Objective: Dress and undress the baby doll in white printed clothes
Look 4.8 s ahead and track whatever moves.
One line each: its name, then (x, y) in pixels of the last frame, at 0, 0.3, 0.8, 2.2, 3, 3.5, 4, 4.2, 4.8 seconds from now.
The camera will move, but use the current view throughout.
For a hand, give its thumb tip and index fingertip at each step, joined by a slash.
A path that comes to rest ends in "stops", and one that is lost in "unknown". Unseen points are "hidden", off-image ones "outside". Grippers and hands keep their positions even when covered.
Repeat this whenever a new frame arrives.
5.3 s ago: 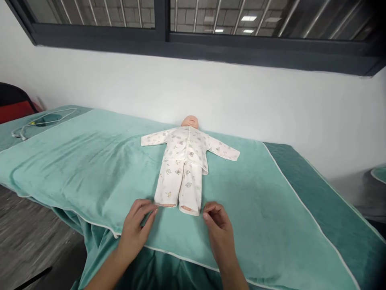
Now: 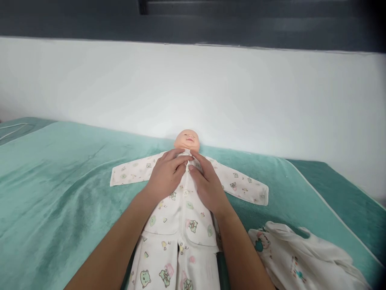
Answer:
white printed baby shirt: (183, 201) (183, 201) (183, 201) (183, 201) (183, 201) (183, 201) (177, 209) (176, 209) (194, 205)
left hand: (183, 161)/(194, 158) (183, 161)/(191, 152) (182, 162)/(188, 161) (176, 170)/(191, 167) (183, 189)/(180, 192) (181, 188)/(181, 190) (182, 191)/(186, 194) (185, 192)/(185, 195) (177, 177)/(166, 181)
right hand: (192, 165)/(191, 151) (192, 166)/(190, 152) (198, 164)/(193, 160) (196, 166)/(190, 165) (201, 166)/(198, 163) (184, 171)/(183, 183) (182, 169)/(178, 185) (183, 170)/(179, 186) (205, 160)/(197, 160)

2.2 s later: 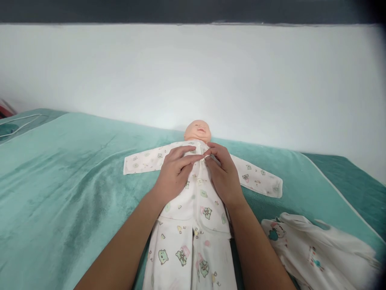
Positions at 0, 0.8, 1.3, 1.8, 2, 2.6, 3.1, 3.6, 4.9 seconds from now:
white printed baby shirt: (197, 192) (197, 192) (197, 192) (195, 197) (195, 197) (212, 194) (225, 192) (227, 195) (161, 174)
left hand: (190, 161)/(206, 158) (198, 179)/(195, 182) (195, 178)/(196, 180) (197, 181)/(201, 185) (200, 182)/(200, 185) (192, 167)/(181, 171) (182, 156)/(178, 153) (168, 151)/(165, 152) (152, 152)/(159, 146)
right hand: (210, 157)/(205, 156) (215, 157)/(212, 154) (199, 161)/(198, 173) (198, 160)/(193, 175) (198, 161)/(194, 176) (221, 151)/(211, 151) (219, 152)/(216, 150) (220, 164)/(216, 145) (229, 154)/(223, 152)

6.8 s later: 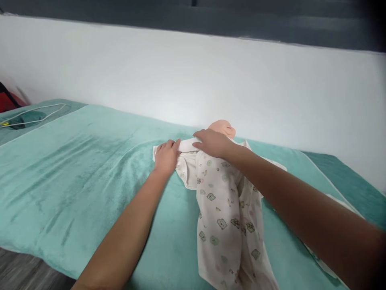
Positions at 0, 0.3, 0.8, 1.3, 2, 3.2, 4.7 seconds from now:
white printed baby shirt: (187, 169) (187, 169) (250, 165) (251, 182) (253, 179) (259, 181) (259, 181)
white printed baby pants: (229, 219) (229, 219) (229, 219) (229, 219) (229, 219) (229, 219) (216, 222)
left hand: (178, 150)/(180, 139) (177, 154)/(180, 142) (251, 155)/(246, 158) (248, 162)/(245, 158) (243, 163)/(244, 157) (244, 153)/(242, 149) (209, 160)/(200, 167)
right hand: (195, 142)/(194, 138) (250, 147)/(252, 138) (252, 159)/(251, 150) (257, 161)/(254, 150) (262, 163)/(256, 153) (266, 154)/(261, 149) (231, 156)/(243, 171)

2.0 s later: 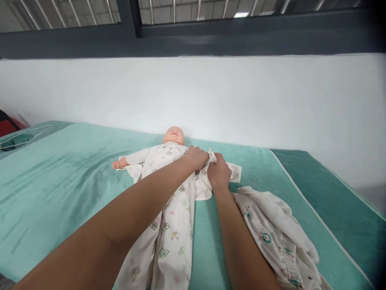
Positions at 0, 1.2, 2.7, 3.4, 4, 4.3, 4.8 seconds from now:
white printed baby shirt: (205, 180) (191, 180) stops
white printed baby pants: (169, 230) (169, 230) (158, 224) (160, 230) (158, 220) stops
left hand: (200, 165)/(204, 159) (186, 156)/(188, 151) (152, 164)/(148, 172) (141, 190)/(136, 183) (142, 179)/(137, 179) (145, 197)/(137, 187) (132, 191)/(129, 189)
right hand: (215, 163)/(212, 155) (210, 155)/(208, 151) (171, 159)/(182, 172) (176, 193)/(184, 195) (176, 185)/(178, 183) (164, 203)/(174, 193) (172, 194)/(178, 198)

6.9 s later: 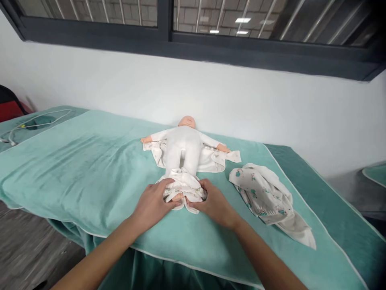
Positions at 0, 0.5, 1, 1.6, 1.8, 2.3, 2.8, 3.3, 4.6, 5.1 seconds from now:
baby doll: (184, 145) (184, 145) (184, 145) (184, 145) (184, 145) (184, 145) (184, 145) (184, 145) (125, 129) (122, 130)
white printed baby pants: (182, 188) (184, 208) (194, 230) (184, 241) (197, 257) (192, 239) (151, 179) (144, 173) (146, 180) (146, 180)
left hand: (178, 199)/(174, 181) (173, 224)/(174, 210) (158, 266)/(164, 240) unknown
right hand: (189, 201)/(196, 188) (192, 223)/(206, 213) (194, 222)/(232, 211) unknown

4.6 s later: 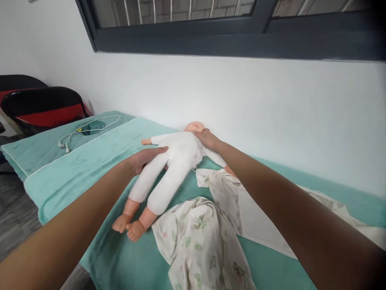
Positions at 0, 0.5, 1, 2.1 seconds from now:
white printed baby shirt: (247, 209) (247, 209) (314, 251) (307, 246)
white printed baby pants: (199, 246) (199, 246) (251, 267) (274, 282)
left hand: (171, 149)/(173, 160) (178, 174)/(174, 172) (289, 277)/(296, 278) (353, 284)/(332, 222)
right hand: (191, 130)/(193, 130) (231, 154)/(231, 162) (320, 239)/(298, 226) (342, 250)/(294, 227)

